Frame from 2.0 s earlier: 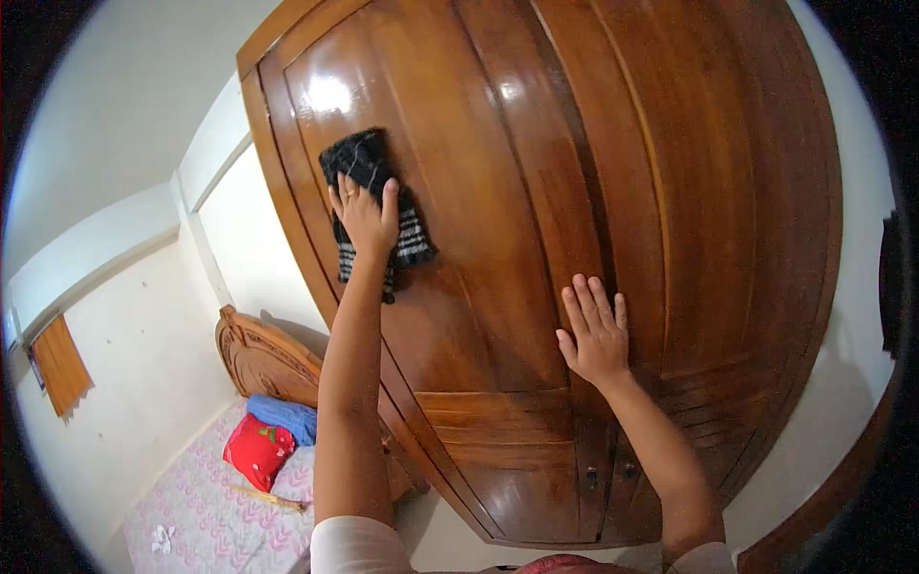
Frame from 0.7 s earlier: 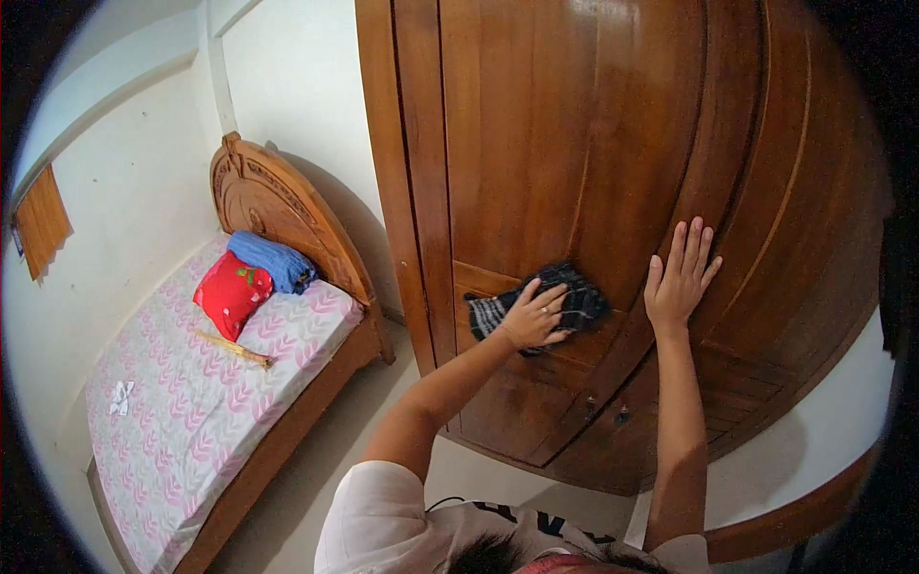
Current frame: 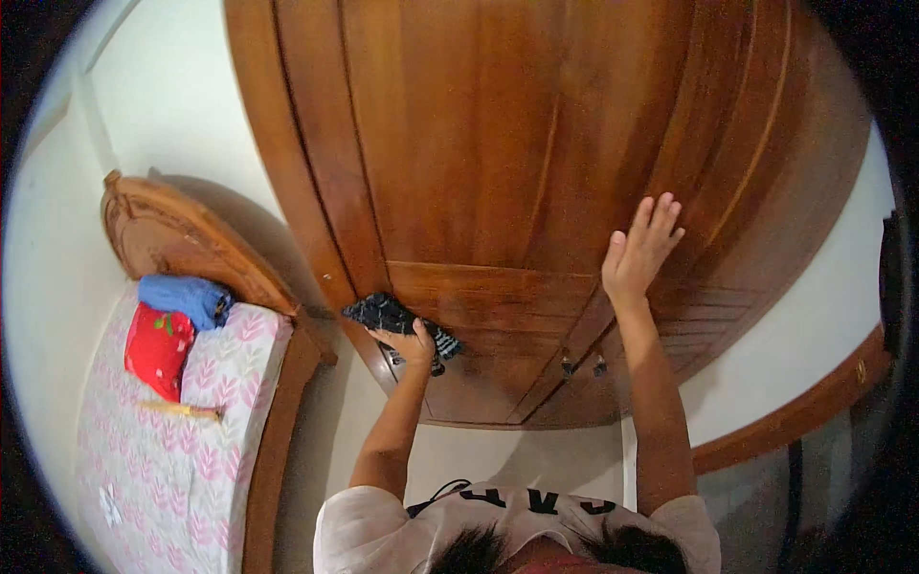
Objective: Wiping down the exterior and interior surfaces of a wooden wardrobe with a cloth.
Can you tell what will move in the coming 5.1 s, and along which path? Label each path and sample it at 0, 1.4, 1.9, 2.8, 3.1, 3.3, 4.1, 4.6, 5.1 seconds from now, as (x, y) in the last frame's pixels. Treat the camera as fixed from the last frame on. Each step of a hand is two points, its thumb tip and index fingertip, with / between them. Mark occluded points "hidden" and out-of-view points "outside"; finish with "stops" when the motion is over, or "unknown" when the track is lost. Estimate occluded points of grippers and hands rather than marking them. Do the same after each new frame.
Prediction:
black striped cloth: (399, 326) (495, 426) (485, 446) (458, 401) (436, 434) (443, 433) (443, 427) (456, 388) (469, 389)
left hand: (417, 316)/(369, 327) (501, 399)/(491, 400) (473, 435)/(456, 427) (439, 396)/(449, 412) (417, 398)/(418, 409) (415, 401)/(414, 386) (443, 419)/(435, 408) (457, 391)/(440, 377) (467, 384)/(459, 384)
right hand: (623, 230)/(651, 196) (493, 436)/(504, 399) (507, 408)/(497, 412) (468, 425)/(486, 392) (438, 432)/(448, 420) (447, 432)/(456, 427) (532, 410)/(535, 405) (527, 395)/(545, 383) (520, 391)/(532, 383)

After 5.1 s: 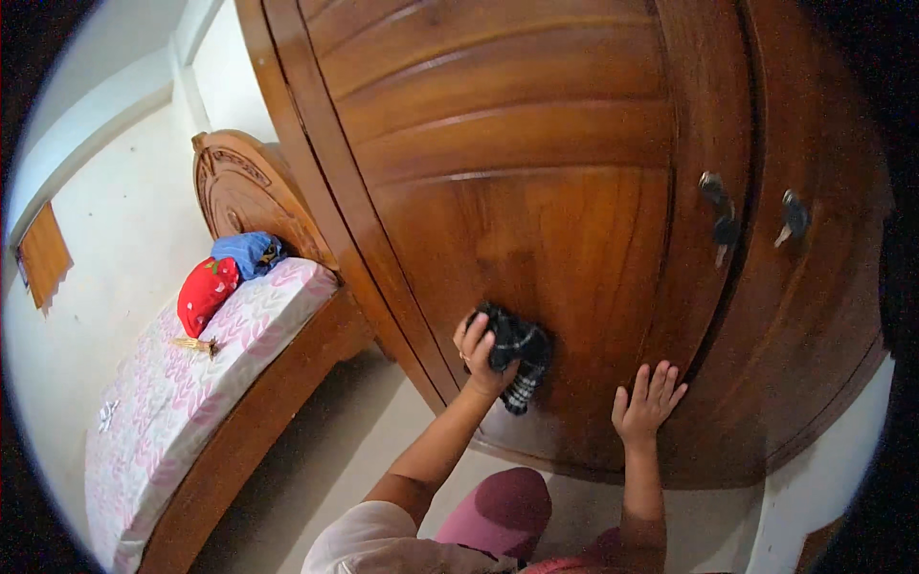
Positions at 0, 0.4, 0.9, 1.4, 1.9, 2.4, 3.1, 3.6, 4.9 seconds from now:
black striped cloth: (515, 350) (514, 342) (408, 198) (558, 297) (550, 154) (365, 130) (340, 212) (357, 194) (514, 234)
left hand: (517, 345)/(490, 329) (519, 335)/(532, 336) (391, 168)/(378, 130) (567, 320)/(621, 325) (552, 147)/(581, 101) (382, 112)/(357, 69) (344, 196)/(324, 164) (343, 164)/(316, 135) (521, 222)/(502, 183)
right hand: (623, 385)/(645, 363) (621, 377)/(642, 352) (618, 378)/(637, 347) (613, 375)/(630, 346) (614, 375)/(630, 348) (613, 375)/(631, 348) (629, 374)/(646, 351) (633, 377)/(649, 354) (627, 378)/(641, 354)

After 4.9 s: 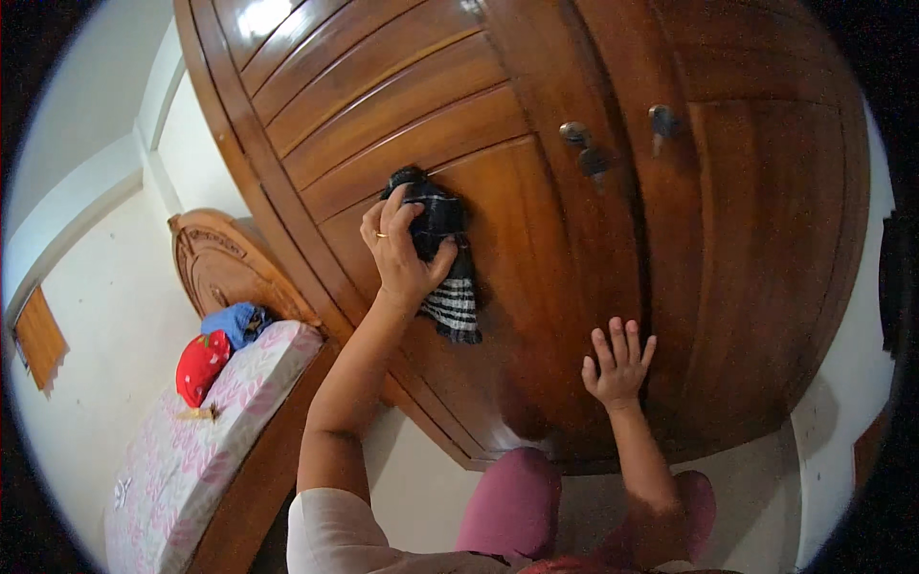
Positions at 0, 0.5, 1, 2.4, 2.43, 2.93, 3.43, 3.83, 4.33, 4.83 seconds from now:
black striped cloth: (438, 244) (517, 224) (536, 321) (482, 378) (463, 377) (451, 378) (398, 364) (527, 411) (435, 380) (409, 359)
left hand: (444, 234)/(415, 203) (524, 216)/(509, 172) (541, 331)/(529, 299) (503, 385)/(486, 366) (479, 377)/(455, 360) (468, 380)/(443, 364) (405, 356)/(366, 344) (526, 420)/(533, 403) (449, 378)/(410, 366) (421, 355)/(379, 342)
right hand: (592, 357)/(597, 329) (584, 354)/(589, 329) (582, 380)/(593, 359) (562, 383)/(570, 358) (562, 382)/(566, 358) (580, 387)/(563, 369) (581, 390)/(564, 371) (576, 389)/(560, 369) (572, 360)/(579, 330) (578, 360)/(577, 331)

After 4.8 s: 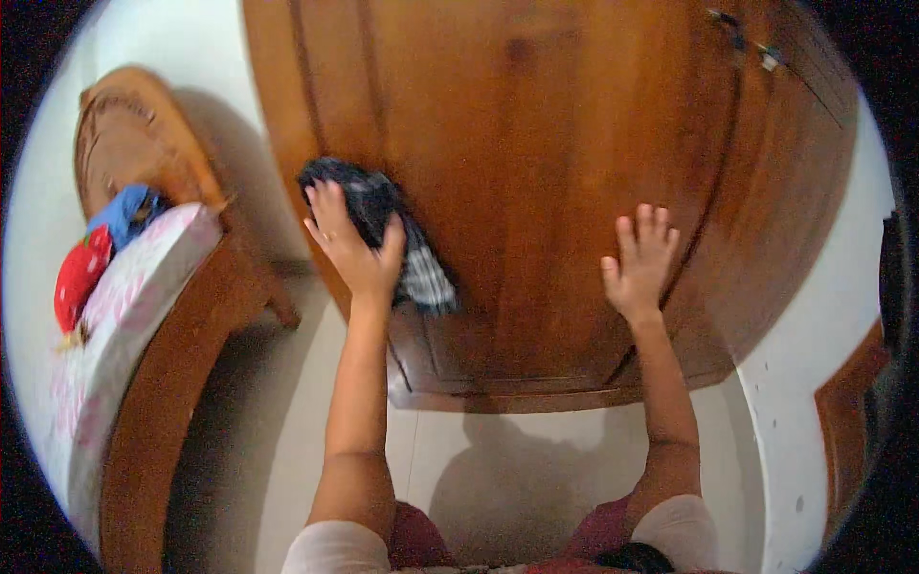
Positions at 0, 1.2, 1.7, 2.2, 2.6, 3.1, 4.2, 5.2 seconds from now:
black striped cloth: (382, 227) (534, 301) (599, 91) (543, 282) (551, 295) (396, 269) (407, 381) (545, 414)
left hand: (397, 225)/(343, 193) (528, 318)/(543, 289) (584, 125)/(634, 73) (521, 290)/(556, 276) (537, 314)/(565, 302) (385, 274)/(393, 251) (402, 375)/(382, 389) (493, 399)/(506, 409)
right hand: (606, 254)/(622, 214) (589, 315)/(616, 294) (674, 333)/(678, 312) (696, 314)/(703, 306) (671, 298)/(691, 294) unknown

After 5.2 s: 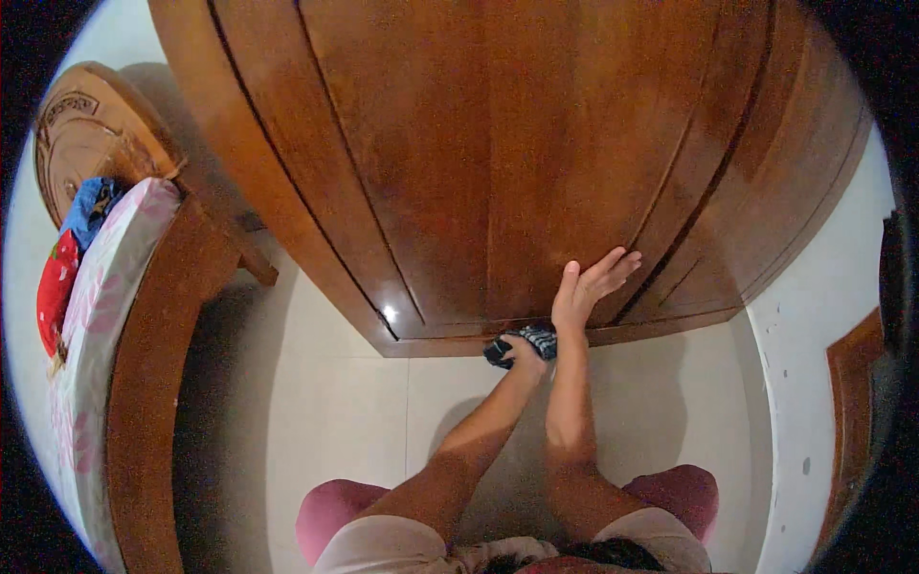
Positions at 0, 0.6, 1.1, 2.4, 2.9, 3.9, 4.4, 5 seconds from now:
black striped cloth: (523, 344) (454, 267) (564, 254) (537, 320) (473, 328) (648, 162) (549, 309) (568, 285)
left hand: (464, 335)/(480, 343) (478, 274)/(445, 265) (543, 297)/(564, 269) (394, 269)/(349, 245) (393, 272)/(352, 247) (416, 243)/(374, 204) (415, 247)/(386, 209) (374, 250)/(353, 216)
right hand: (542, 258)/(598, 240) (511, 273)/(562, 240) (596, 259)/(598, 255) (568, 294)/(574, 315) (500, 303)/(512, 329) (607, 126)/(650, 114) (546, 286)/(573, 288) (555, 269)/(585, 268)

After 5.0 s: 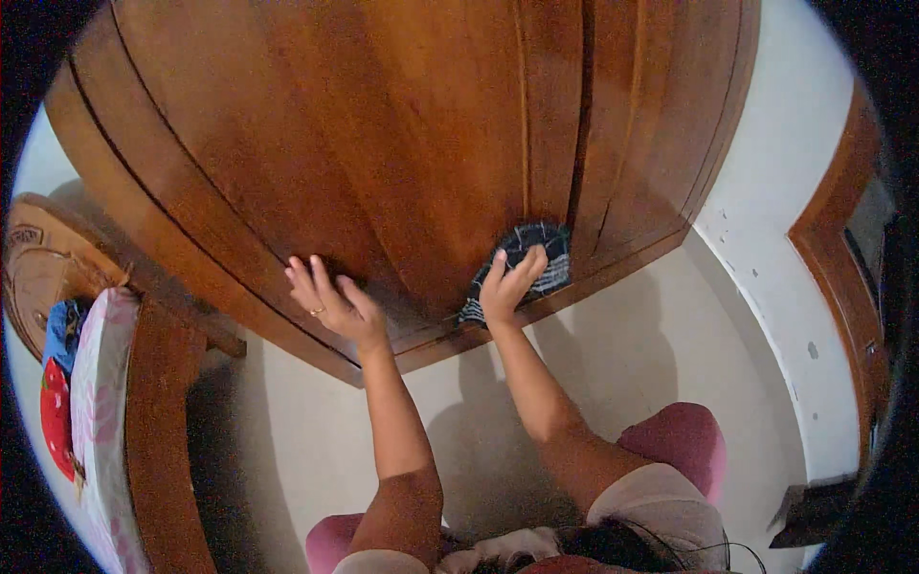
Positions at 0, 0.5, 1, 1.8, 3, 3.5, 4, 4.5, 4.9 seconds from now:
black striped cloth: (521, 264) (485, 332) (429, 353) (367, 347) (536, 326) (463, 301) (365, 259) (226, 235) outside
left hand: (336, 277)/(312, 254) (266, 318)/(237, 311) (244, 351)/(254, 311) (247, 358)/(256, 315) (295, 315)/(264, 322) (332, 300)/(293, 311) (386, 274)/(347, 258) (243, 216)/(194, 212) outside
right hand: (505, 253)/(534, 244) (456, 342)/(465, 325) (407, 366)/(403, 346) (346, 365)/(337, 349) (526, 322)/(525, 312) (431, 314)/(436, 312) (377, 259)/(368, 245) (493, 126)/(497, 73) (474, 127)/(476, 73)

